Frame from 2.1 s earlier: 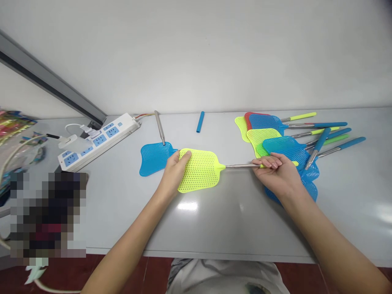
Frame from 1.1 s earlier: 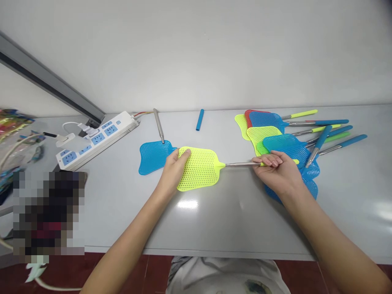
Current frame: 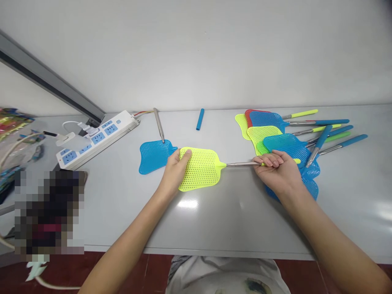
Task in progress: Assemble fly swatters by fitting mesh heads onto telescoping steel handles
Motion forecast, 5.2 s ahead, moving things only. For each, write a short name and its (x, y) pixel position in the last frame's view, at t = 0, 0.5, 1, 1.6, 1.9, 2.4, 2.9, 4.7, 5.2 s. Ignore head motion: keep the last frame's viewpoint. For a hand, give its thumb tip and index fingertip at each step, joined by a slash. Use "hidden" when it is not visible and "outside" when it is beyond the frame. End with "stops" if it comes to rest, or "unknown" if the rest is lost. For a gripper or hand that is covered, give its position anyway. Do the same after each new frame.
yellow-green fly swatter with steel handle: (216, 167) (216, 169) (217, 169) (217, 169) (217, 168) (217, 168) (213, 167) (284, 171) (277, 170)
left hand: (193, 150)/(193, 157) (194, 151)/(194, 156) (194, 151)/(194, 157) (194, 150)/(195, 156) (194, 150)/(194, 156) (194, 150)/(194, 156) (187, 146)/(190, 154) (186, 154)/(191, 158) (187, 157)/(193, 162)
right hand: (272, 153)/(281, 163) (275, 154)/(281, 168) (274, 153)/(282, 166) (273, 152)/(282, 163) (272, 152)/(283, 163) (273, 152)/(282, 164) (268, 153)/(279, 163) (346, 137)/(350, 134) (318, 136)/(334, 130)

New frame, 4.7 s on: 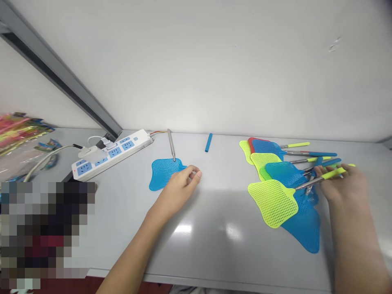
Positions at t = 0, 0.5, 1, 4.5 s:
yellow-green fly swatter with steel handle: (287, 197) (280, 195) (271, 191) (277, 192)
left hand: (202, 174)/(204, 177) (203, 177)/(205, 181) (223, 190)/(223, 185) (211, 178)/(219, 187)
right hand: (339, 169)/(342, 167) (315, 166)/(328, 162) (333, 163)/(334, 161) (292, 198)/(286, 194)

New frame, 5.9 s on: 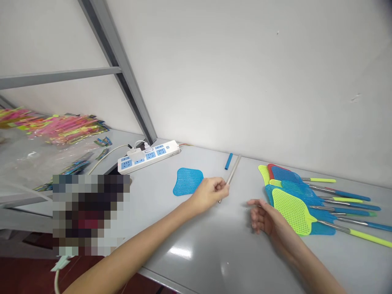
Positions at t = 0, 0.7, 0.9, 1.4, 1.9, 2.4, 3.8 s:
bare telescoping steel rod: (230, 178) (234, 187) (237, 189) (242, 190) (244, 188) (246, 188) (249, 181)
blue mesh swatter head: (188, 181) (188, 181) (188, 181) (188, 181) (192, 180) (196, 181) (202, 195)
left hand: (228, 187)/(222, 196) (224, 192)/(223, 199) (223, 190)/(224, 192) (221, 190)/(224, 187) (199, 176)/(194, 169) (206, 183)/(197, 167) (216, 188)/(211, 181)
right hand: (262, 200)/(250, 204) (245, 181)/(240, 185) (248, 181)/(244, 188) (252, 182)/(248, 189) (255, 182)/(250, 188) (256, 182)/(251, 189) (250, 182)/(245, 177)

